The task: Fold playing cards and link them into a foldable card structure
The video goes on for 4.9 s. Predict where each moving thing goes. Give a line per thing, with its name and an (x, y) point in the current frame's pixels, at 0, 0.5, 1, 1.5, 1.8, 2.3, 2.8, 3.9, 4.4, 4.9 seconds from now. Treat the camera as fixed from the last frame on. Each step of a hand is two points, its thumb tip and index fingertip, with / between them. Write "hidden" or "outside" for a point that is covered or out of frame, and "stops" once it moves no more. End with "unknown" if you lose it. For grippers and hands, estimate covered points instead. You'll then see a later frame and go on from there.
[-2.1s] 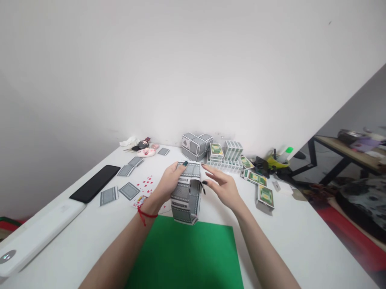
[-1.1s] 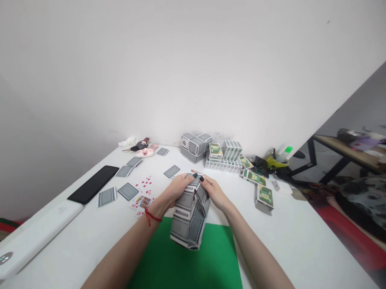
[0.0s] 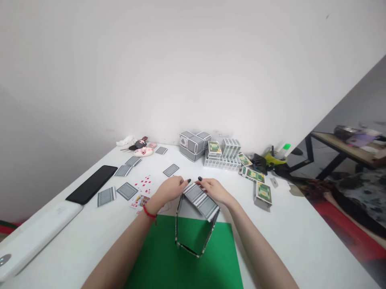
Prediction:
folded playing-card structure: (197, 218) (197, 217) (199, 214) (198, 215) (197, 215) (197, 214) (198, 213) (200, 207) (202, 201) (196, 201)
left hand: (190, 180)/(185, 189) (193, 187)/(198, 184) (193, 192)/(196, 178) (190, 186)/(197, 185) (191, 186)/(197, 185) (191, 185)/(195, 186) (190, 185)/(196, 184) (192, 181)/(197, 180) (190, 192)/(188, 171) (192, 182)/(195, 177)
right hand: (199, 180)/(196, 188) (218, 173)/(210, 174) (203, 208)/(201, 190) (199, 209)/(204, 187) (201, 206)/(202, 189) (201, 205)/(200, 188) (197, 204)/(201, 185) (203, 202)/(213, 183) (208, 197)/(214, 183) (218, 191)/(214, 177)

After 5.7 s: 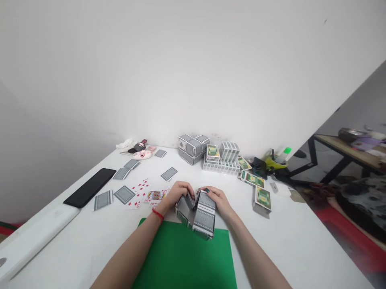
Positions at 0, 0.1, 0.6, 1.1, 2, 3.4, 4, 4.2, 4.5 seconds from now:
left hand: (186, 195)/(193, 196) (187, 193)/(194, 193) (188, 184)/(188, 184) (187, 185)/(192, 188) (176, 191)/(189, 191) (178, 182)/(187, 189) (181, 188)/(192, 194) (183, 199)/(193, 191) (181, 188)/(190, 183)
right hand: (207, 191)/(200, 191) (207, 192)/(202, 192) (209, 197)/(204, 195) (208, 199)/(204, 194) (211, 193)/(208, 193) (207, 197)/(202, 192) (207, 197)/(204, 195) (207, 197)/(204, 195) (209, 194)/(205, 192)

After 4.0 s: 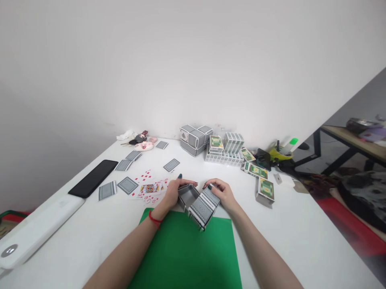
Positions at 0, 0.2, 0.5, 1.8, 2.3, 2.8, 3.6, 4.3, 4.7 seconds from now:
folded playing-card structure: (199, 205) (199, 205) (198, 199) (196, 198) (196, 198) (194, 198) (194, 198) (200, 201) (199, 202)
gray-backed playing card: (162, 144) (162, 144) (162, 144) (162, 144) (162, 144) (164, 144) (172, 155) (185, 164) (184, 163)
gray-backed playing card: (124, 165) (124, 165) (124, 165) (120, 166) (136, 170) (151, 173) stops
gray-backed playing card: (133, 156) (133, 156) (133, 156) (133, 156) (153, 161) (163, 167) stops
left hand: (184, 179)/(195, 185) (186, 190)/(196, 182) (184, 180)/(193, 174) (142, 164)/(138, 159) (157, 166)/(155, 159) (171, 149)/(167, 144) (168, 159)/(174, 151) (183, 171)/(186, 162) (183, 167)/(183, 158)
right hand: (210, 188)/(207, 186) (210, 188)/(207, 186) (212, 185)/(208, 183) (216, 186)/(211, 183) (215, 185)/(210, 183) (214, 185)/(210, 182) (213, 184)/(209, 181) (219, 185)/(215, 190) (218, 184)/(212, 182)

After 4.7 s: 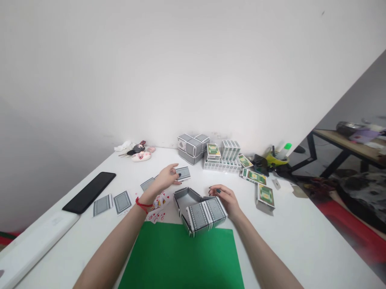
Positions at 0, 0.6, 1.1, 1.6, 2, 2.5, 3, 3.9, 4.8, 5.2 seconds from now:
folded playing-card structure: (200, 212) (199, 216) (199, 216) (197, 218) (197, 219) (191, 217) (189, 214) (199, 215) stops
gray-backed playing card: (182, 173) (189, 180) (187, 182) (191, 183) (191, 183) (190, 182) (193, 181) (200, 179) (197, 182) (197, 182)
gray-backed playing card: (162, 177) (162, 177) (162, 177) (162, 177) (162, 177) (162, 177) (162, 177) (162, 177) (169, 184) (168, 193)
left hand: (182, 177)/(182, 167) (188, 182)/(188, 179) (187, 182)/(188, 178) (189, 183)/(190, 182) (190, 183)/(191, 182) (188, 182)/(190, 184) (191, 184)/(194, 185) (182, 177)/(185, 175) (176, 177)/(176, 180) (174, 182)/(170, 175)
right hand: (217, 192)/(211, 190) (220, 191)/(219, 197) (216, 230)/(211, 199) (207, 232)/(200, 212) (203, 238)/(199, 215) (193, 239)/(191, 218) (199, 227)/(195, 229) (204, 179)/(206, 174) (200, 183)/(202, 177) (200, 183)/(203, 177)

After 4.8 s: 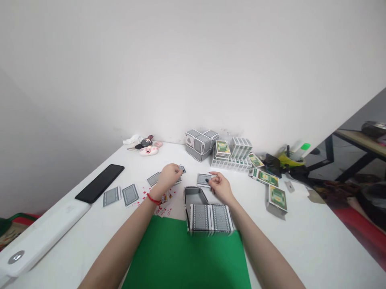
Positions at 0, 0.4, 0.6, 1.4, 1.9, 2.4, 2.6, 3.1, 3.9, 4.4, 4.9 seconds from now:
gray-backed playing card: (204, 180) (204, 180) (206, 179) (205, 186) (202, 193) (214, 167) (211, 167) (208, 171) (207, 171) (204, 171) (204, 173)
gray-backed playing card: (181, 169) (179, 173) (179, 173) (181, 171) (188, 171) (190, 180) (194, 182) (192, 181) (191, 183) (191, 180) (195, 180)
gray-backed playing card: (176, 181) (177, 191) stops
left hand: (183, 173)/(182, 176) (180, 178)/(177, 170) (180, 177)/(176, 169) (180, 173)/(180, 164) (187, 170)/(186, 167) (191, 175)/(193, 174) (195, 176)/(196, 175) (195, 174)/(196, 174) (194, 175)/(195, 176) (192, 173)/(193, 175) (196, 170)/(192, 177)
right hand: (208, 180)/(209, 174) (208, 180)/(210, 175) (209, 179)/(213, 176) (204, 180)/(203, 174) (200, 185)/(205, 183) (217, 168)/(217, 167) (217, 169)/(216, 163) (214, 171)/(213, 164) (213, 171)/(212, 165) stops

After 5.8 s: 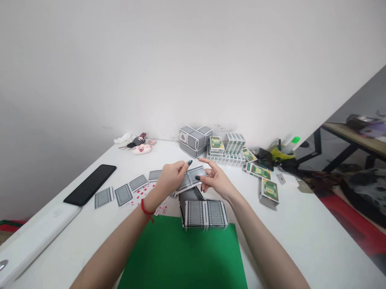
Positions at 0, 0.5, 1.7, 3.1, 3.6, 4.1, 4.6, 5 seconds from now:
gray-backed playing card: (194, 176) (201, 167) (206, 163) (188, 170) (201, 171) (198, 176) (198, 177) (196, 182)
gray-backed playing card: (188, 181) (191, 166) (194, 168) (184, 168) (191, 174) (188, 178) (188, 180) (189, 183)
left hand: (190, 165)/(182, 177) (191, 163)/(188, 168) (187, 165)/(194, 171) (192, 165)/(195, 165) (187, 179)/(191, 177) (182, 180)/(179, 185) (181, 182)/(182, 187) (178, 183)/(177, 190)
right hand: (198, 178)/(198, 162) (200, 170)/(202, 161) (203, 170)/(207, 175) (194, 188)/(188, 176) (201, 174)/(203, 176) (196, 178)/(199, 180) (199, 179)/(200, 181) (200, 184)/(196, 185)

